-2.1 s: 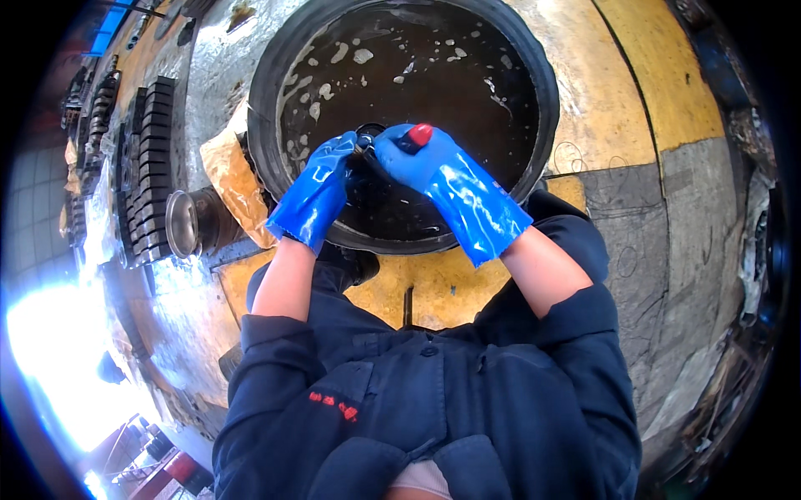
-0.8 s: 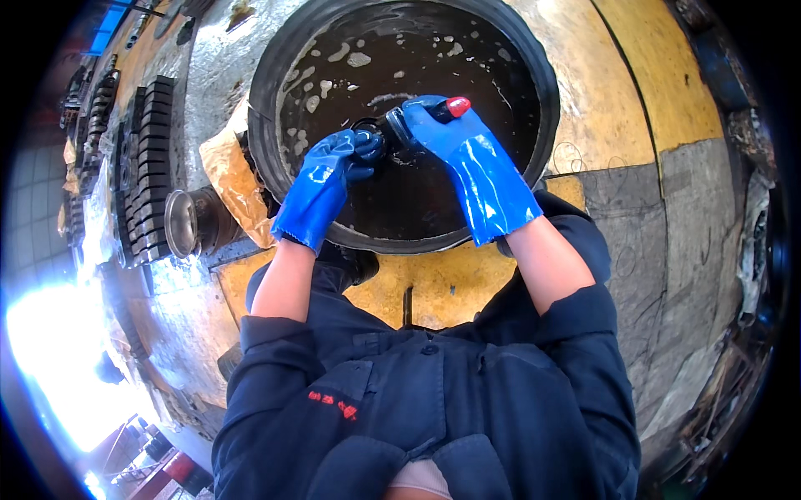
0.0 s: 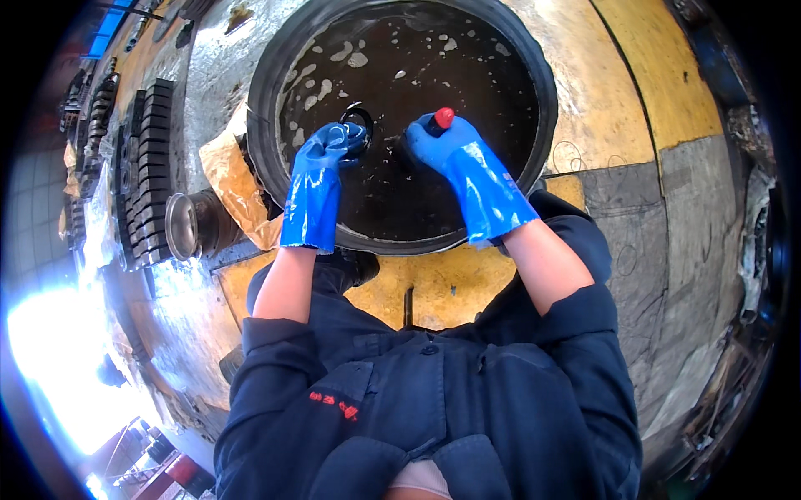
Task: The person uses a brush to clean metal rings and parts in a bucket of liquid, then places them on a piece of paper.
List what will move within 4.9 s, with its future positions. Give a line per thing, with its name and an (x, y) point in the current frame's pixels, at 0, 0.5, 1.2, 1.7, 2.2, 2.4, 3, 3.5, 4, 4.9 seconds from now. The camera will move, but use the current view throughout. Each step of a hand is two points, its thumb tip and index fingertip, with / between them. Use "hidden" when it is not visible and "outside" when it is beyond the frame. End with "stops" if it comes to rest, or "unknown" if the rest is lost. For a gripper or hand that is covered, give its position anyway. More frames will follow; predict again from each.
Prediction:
brush with red-tipped black handle: (425, 134) (407, 133) (426, 118) (436, 108) (438, 110) (438, 108) (428, 131) (400, 122) (429, 133) (418, 123)
dark metal ring: (357, 127) (362, 131) (212, 145) hidden hidden hidden hidden hidden hidden hidden
dark metal ring: hidden hidden hidden hidden hidden hidden (362, 195) (360, 158) (370, 151) (380, 156)
left hand: (342, 132)/(349, 127) (369, 137)/(367, 129) (207, 146)/(199, 140) (376, 174)/(368, 146) (410, 206)/(407, 178) (403, 209)/(415, 195) (346, 198)/(359, 188) (357, 162)/(360, 148) (367, 156)/(369, 147) (380, 162)/(382, 151)
right hand: (408, 131)/(413, 141) (397, 133)/(398, 124) (413, 119)/(414, 112) (420, 110)/(423, 105) (422, 110)/(427, 109) (427, 110)/(430, 109) (422, 139)/(429, 135) (383, 121)/(378, 129) (416, 129)/(429, 139) (406, 114)/(396, 125)

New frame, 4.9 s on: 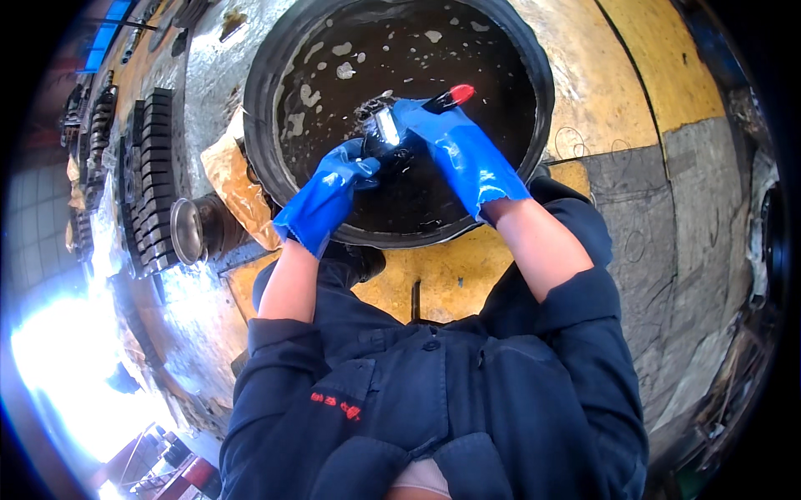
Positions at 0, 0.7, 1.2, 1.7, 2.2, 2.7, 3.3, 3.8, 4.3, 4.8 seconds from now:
brush with red-tipped black handle: (413, 115) (412, 132) (431, 121) (419, 128) (414, 131) (401, 149) (401, 133) (403, 121) (429, 119) (394, 142)
dark metal ring: (378, 150) (354, 141) (363, 145) (362, 133) (379, 135) (364, 144) (369, 136) (366, 133) (363, 134) (369, 144)
left hand: (377, 156)/(380, 146) (338, 142)/(353, 133) (351, 142)/(360, 140) (344, 134)/(353, 131) (351, 130)/(362, 132) (360, 153)/(370, 143) (361, 139)/(370, 139) (360, 136)/(365, 132) (354, 137)/(362, 133) (346, 139)/(360, 137)
right hand: (400, 107)/(391, 119) (392, 142)/(395, 135) (412, 122)/(419, 127) (404, 122)/(406, 132) (393, 140)/(405, 144) (400, 146)/(397, 141) (392, 134)/(389, 127) (392, 118)/(394, 117) (416, 116)/(423, 130) (371, 148)/(379, 154)

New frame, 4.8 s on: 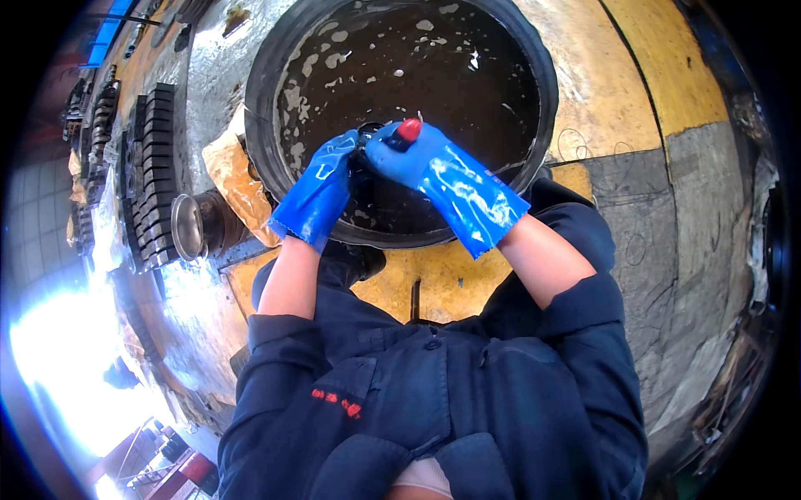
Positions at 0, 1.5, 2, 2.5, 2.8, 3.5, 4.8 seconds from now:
brush with red-tipped black handle: (397, 140) (422, 119) (418, 116) (423, 130) (392, 143) (400, 140) (402, 133)
dark metal ring: (372, 141) (370, 132) (365, 133) (359, 131) (365, 128) (365, 135) (371, 126)
right hand: (373, 147)/(381, 152) (402, 119)/(409, 131) (401, 110)/(404, 119) (404, 130)/(411, 139) (376, 147)/(390, 142) (388, 143)/(391, 134) (386, 138)/(395, 141)

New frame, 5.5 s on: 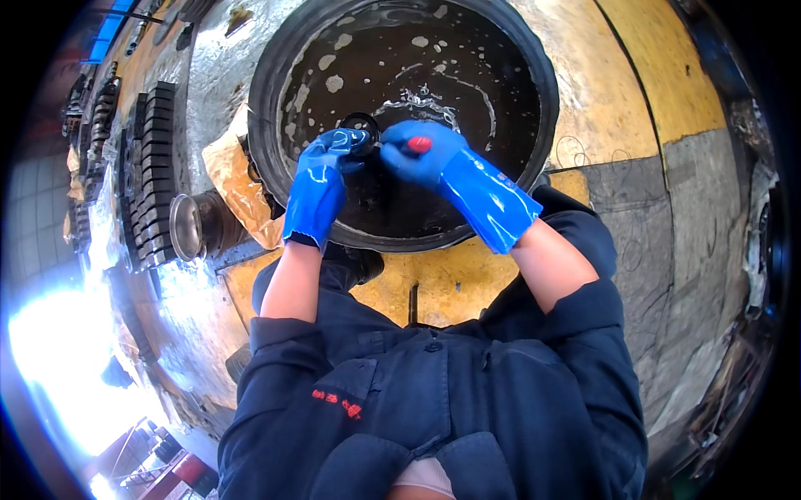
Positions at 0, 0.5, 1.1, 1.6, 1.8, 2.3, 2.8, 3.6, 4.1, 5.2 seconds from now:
brush with red-tipped black handle: (402, 145) (427, 123) (405, 149) (416, 122) (393, 144) (404, 120) (393, 147) (416, 138) (416, 148) (401, 148)
dark metal ring: (358, 134) (370, 130) (376, 156) (360, 133) (356, 131) (365, 139) (366, 136) (382, 118) (395, 157) (379, 134)
left hand: (347, 142)/(362, 135) (354, 131)/(370, 128) (363, 139)/(381, 147) (350, 152)/(363, 137) (347, 146)/(360, 139) (367, 147)/(365, 132) (363, 138)/(360, 133) (367, 130)/(378, 122) (385, 163)/(390, 148) (371, 140)/(371, 132)
right hand: (383, 152)/(383, 147) (406, 124)/(410, 125) (399, 156)/(394, 145) (397, 122)/(393, 119) (388, 143)/(386, 134) (390, 110)/(390, 122) (390, 146)/(388, 141) (394, 130)/(401, 144) (418, 159)/(417, 150) (385, 156)/(398, 152)

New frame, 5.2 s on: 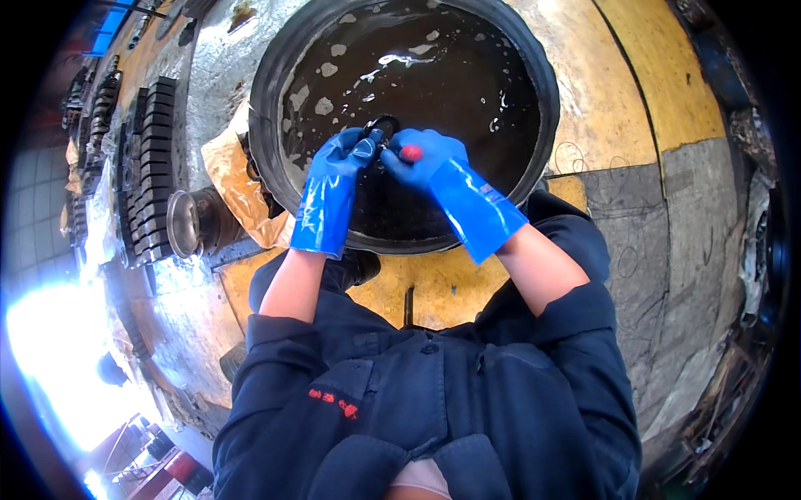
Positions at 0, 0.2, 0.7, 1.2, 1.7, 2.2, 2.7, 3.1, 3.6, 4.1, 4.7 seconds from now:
brush with red-tipped black handle: (402, 150) (401, 151) (401, 146) (470, 171) (483, 182) (471, 183) (446, 191) (438, 190) (436, 191) (431, 192) (427, 190)
dark metal ring: (379, 135) (371, 138) (371, 139) (400, 110) (398, 88) (301, 96) (221, 140) (245, 149) (245, 149) (245, 149) hidden
left hand: (372, 141)/(372, 133) (365, 139)/(357, 137) (364, 136)/(367, 138) (365, 127)/(363, 120) (370, 117)/(368, 108) (271, 129)/(268, 121) (211, 154)/(212, 147) (379, 178)/(372, 145) (400, 199)/(398, 161) (410, 215)/(409, 182) (415, 185)/(413, 136)
right hand: (385, 158)/(399, 154) (395, 150)/(410, 145) (394, 148)/(409, 149) (444, 170)/(445, 157) (460, 184)/(464, 181) (451, 182)/(458, 176) (432, 187)/(446, 188) (429, 189)/(445, 190) (429, 194)/(443, 190) stops

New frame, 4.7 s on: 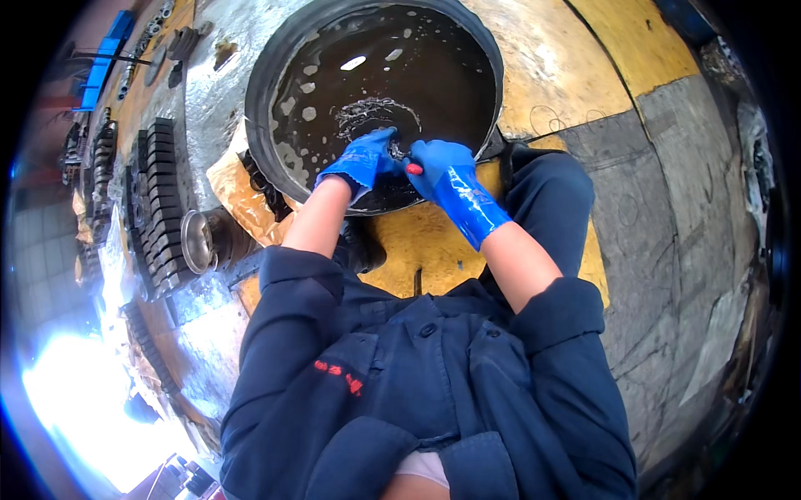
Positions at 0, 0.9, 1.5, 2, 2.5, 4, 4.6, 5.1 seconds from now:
brush with red-tipped black handle: (408, 162) (410, 166) (414, 170) (410, 168) (409, 159) (368, 111) (403, 108) (370, 127)
dark metal ring: hidden hidden hidden hidden (362, 153) (352, 131) stops
left hand: (401, 166)/(392, 125) (365, 160)/(367, 143) (367, 141)/(368, 137) (354, 164)/(363, 151) (355, 159)/(350, 146) (351, 129)/(357, 122) (339, 127)/(341, 121) (346, 131)/(354, 123)
right hand: (407, 166)/(418, 161) (405, 166)/(418, 164) (409, 165)/(420, 165) (404, 167)/(413, 163) (407, 164)/(419, 161) (359, 112)/(362, 107) (392, 109)/(403, 113) (366, 126)/(361, 117)

